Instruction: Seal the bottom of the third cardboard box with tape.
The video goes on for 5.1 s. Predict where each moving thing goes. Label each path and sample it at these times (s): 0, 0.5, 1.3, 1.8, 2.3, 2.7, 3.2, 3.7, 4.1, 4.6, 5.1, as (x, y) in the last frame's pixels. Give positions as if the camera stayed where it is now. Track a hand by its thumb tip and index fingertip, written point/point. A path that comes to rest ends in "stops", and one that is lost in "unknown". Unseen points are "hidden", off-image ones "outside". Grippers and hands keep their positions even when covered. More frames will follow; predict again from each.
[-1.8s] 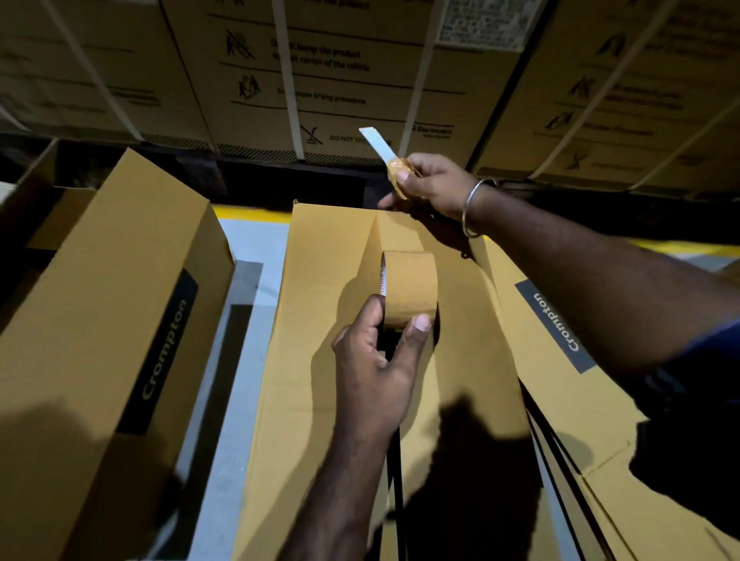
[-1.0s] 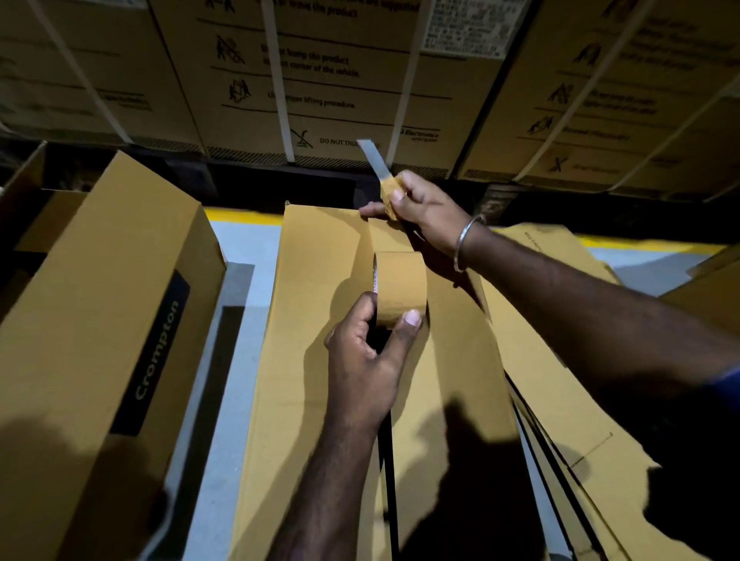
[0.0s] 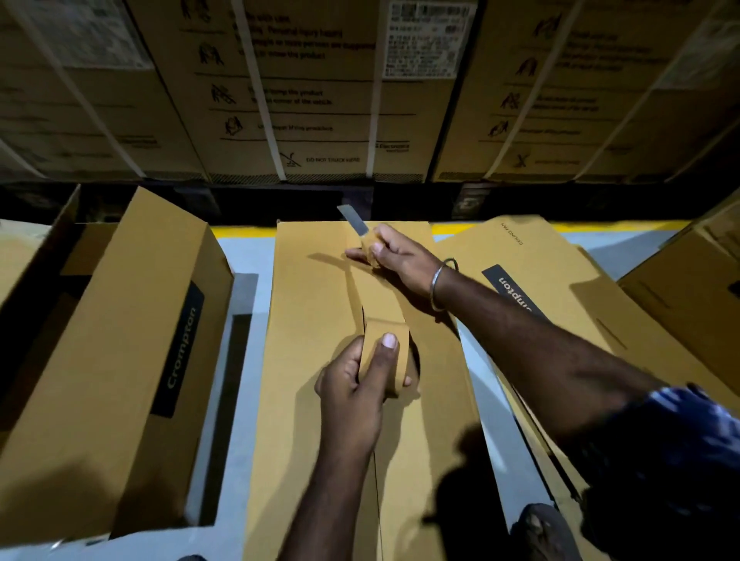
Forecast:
brown packing tape roll: (385, 356) (379, 355) (388, 446) (393, 469) (384, 469) outside outside outside outside outside outside
box cutter with tape-wrapped handle: (364, 234) (349, 246) (349, 251) (379, 330) (355, 322) (361, 330) (373, 488) (371, 492) (372, 511) outside (377, 555)
left hand: (390, 334)/(399, 358) (384, 335)/(395, 366) (398, 416)/(408, 421) (414, 442)/(402, 458) (390, 440)/(407, 457) outside outside outside outside outside outside
right hand: (373, 244)/(368, 253) (363, 255)/(359, 256) (362, 246)/(362, 258) (392, 333)/(391, 346) (369, 316)/(372, 332) (369, 338)/(374, 353) (386, 489)/(389, 506) (381, 496)/(381, 509) (382, 508)/(379, 524) outside (398, 548)/outside

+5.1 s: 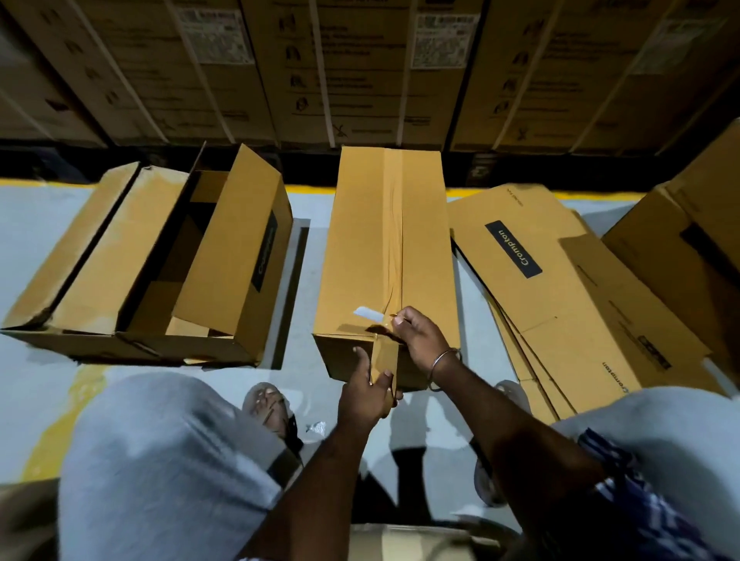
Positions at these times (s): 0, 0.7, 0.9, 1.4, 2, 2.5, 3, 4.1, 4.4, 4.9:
brown packing tape roll: (383, 376) (381, 404) (384, 406) (380, 410) (378, 413) (334, 419) (327, 358) stops
box cutter with tape-wrapped handle: (384, 319) (382, 324) (382, 323) (399, 355) (401, 356) (432, 338) (424, 300) stops
left hand: (386, 370)/(356, 343) (384, 381)/(379, 391) (384, 383)/(385, 389) (385, 379)/(376, 387) (383, 385)/(371, 390) (357, 409)/(351, 407) (350, 360)/(346, 361) (346, 371)/(337, 368) (344, 370)/(335, 367) (346, 370)/(342, 368)
right hand: (396, 320)/(395, 331) (394, 323)/(393, 331) (393, 320)/(392, 329) (402, 364)/(402, 359) (408, 376)/(398, 364) (449, 356)/(451, 345) (428, 309)/(441, 313) (381, 361)/(380, 330) (393, 370)/(383, 331) (362, 336)/(378, 292)

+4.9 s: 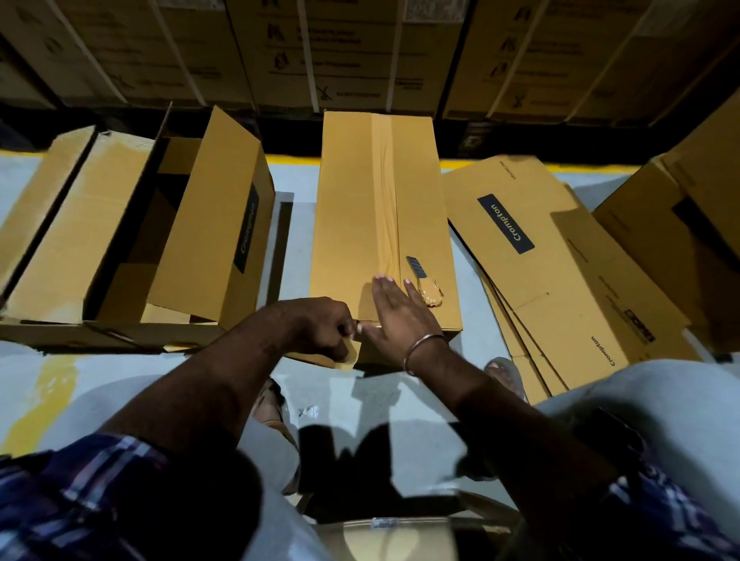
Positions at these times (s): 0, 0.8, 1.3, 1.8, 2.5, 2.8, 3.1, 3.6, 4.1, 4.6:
brown packing tape roll: (325, 350) (325, 347) (325, 348) (338, 305) (364, 270) (372, 258) (374, 253) (349, 274) (211, 295) (209, 290)
box cutter with tape-wrapped handle: (424, 280) (424, 280) (431, 285) (434, 251) (430, 237) (414, 217) (400, 222) (459, 238) hidden hidden
closed brown cardboard box: (382, 221) (382, 221) (381, 222) (380, 201) stops
left hand: (345, 358)/(340, 355) (351, 352)/(343, 351) (355, 350)/(341, 350) (365, 299)/(356, 298) (391, 269)/(385, 256) (392, 259)/(389, 244) (396, 256)/(391, 242) (376, 283)/(373, 260) (250, 292)/(248, 285) (242, 281)/(239, 281)
right hand: (360, 321)/(376, 274) (425, 246)/(428, 246) (428, 291)/(442, 295) (430, 258)/(442, 261) (434, 253)/(437, 253) (408, 229)/(412, 240) (397, 232)/(404, 238) (440, 253)/(450, 260) (543, 289)/(550, 292) (497, 306)/(502, 306)

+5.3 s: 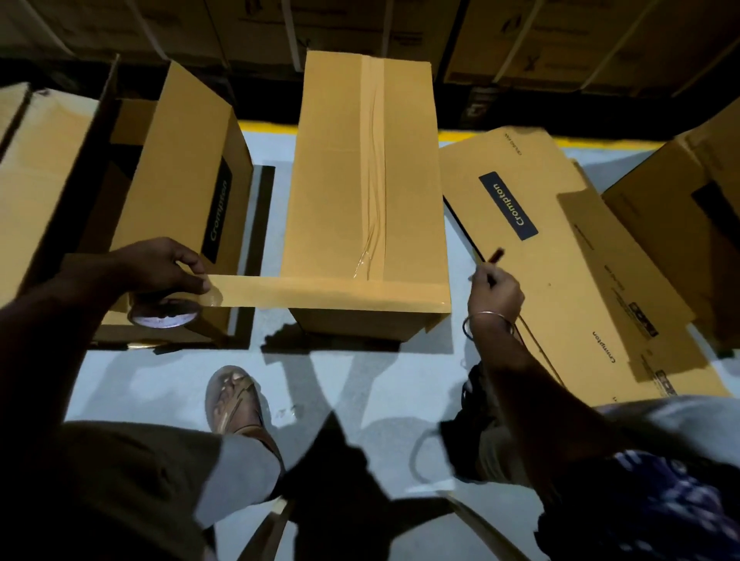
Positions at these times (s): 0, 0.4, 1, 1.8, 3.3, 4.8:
brown packing tape roll: (164, 303) (171, 309) (185, 304) (187, 270) (230, 261) (227, 264)
box cutter with tape-wrapped handle: (490, 265) (314, 283) (247, 288) (332, 221) (340, 212) (340, 212)
left hand: (210, 288)/(205, 287) (220, 281)/(206, 290) (229, 276)/(206, 282) (228, 232)/(193, 248) (271, 234)/(231, 247) (270, 238)/(227, 252)
right hand: (480, 274)/(472, 275) (321, 313)/(310, 304) (239, 320)/(234, 313) (336, 240)/(348, 212) (266, 290)/(277, 278) (334, 309)/(361, 289)

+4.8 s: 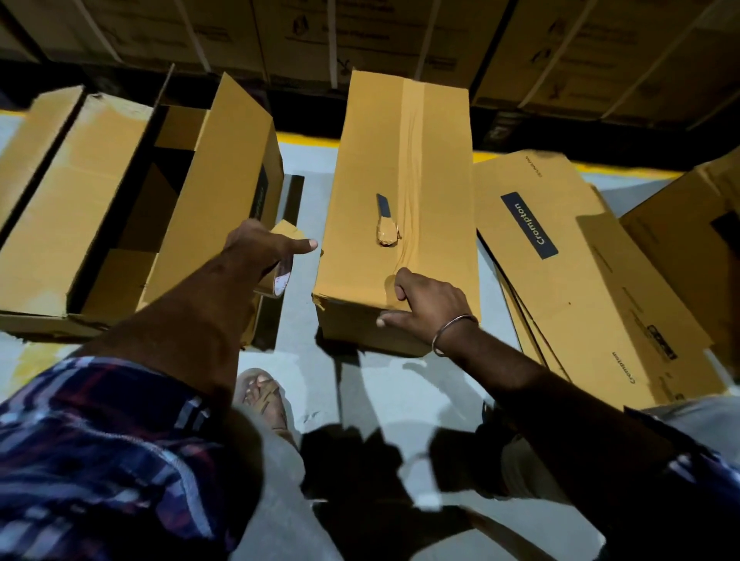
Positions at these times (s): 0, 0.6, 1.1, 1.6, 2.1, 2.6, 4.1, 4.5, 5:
brown packing tape roll: (275, 266) (276, 264) (266, 267) (269, 265) (265, 271) (267, 271) (270, 245) (286, 238) (296, 240)
box cutter with tape-wrapped handle: (386, 221) (386, 221) (386, 221) (386, 221) (386, 221) (386, 221) (386, 221) (376, 216) (483, 208)
left hand: (319, 242)/(273, 254) (319, 238)/(278, 254) (306, 245)/(267, 251) (305, 245)/(272, 251) (302, 255)/(270, 255) (300, 252)/(268, 254) (296, 234)/(265, 220) (304, 229)/(282, 207) (316, 235)/(294, 211)
right hand: (379, 314)/(406, 296) (388, 316)/(400, 302) (465, 284)/(466, 281) (448, 330)/(461, 311) (432, 362)/(443, 343) (467, 338)/(474, 332) (477, 248)/(467, 246) (368, 232)/(391, 219) (471, 225)/(484, 237)

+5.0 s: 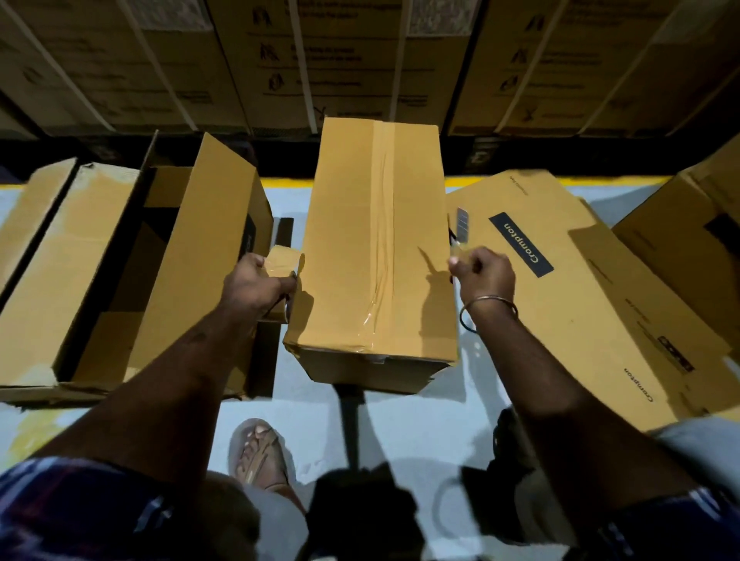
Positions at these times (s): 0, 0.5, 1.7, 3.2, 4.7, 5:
brown packing tape roll: (277, 291) (333, 318) (419, 197) (429, 366) (436, 330) (431, 334)
box cutter with tape-wrapped handle: (461, 243) (501, 261) (414, 327) (552, 310) (482, 266) (475, 256)
closed brown cardboard box: (377, 239) (402, 268) (434, 290) (414, 253) stops
left hand: (297, 284)/(274, 263) (358, 322)/(322, 307) (406, 221)/(424, 188) (449, 390)/(453, 329) (431, 367)/(466, 324) (431, 367)/(462, 324)
right hand: (451, 260)/(465, 271) (493, 270)/(494, 280) (386, 334)/(389, 344) (529, 350)/(504, 341) (479, 305)/(465, 287) (478, 294)/(471, 292)

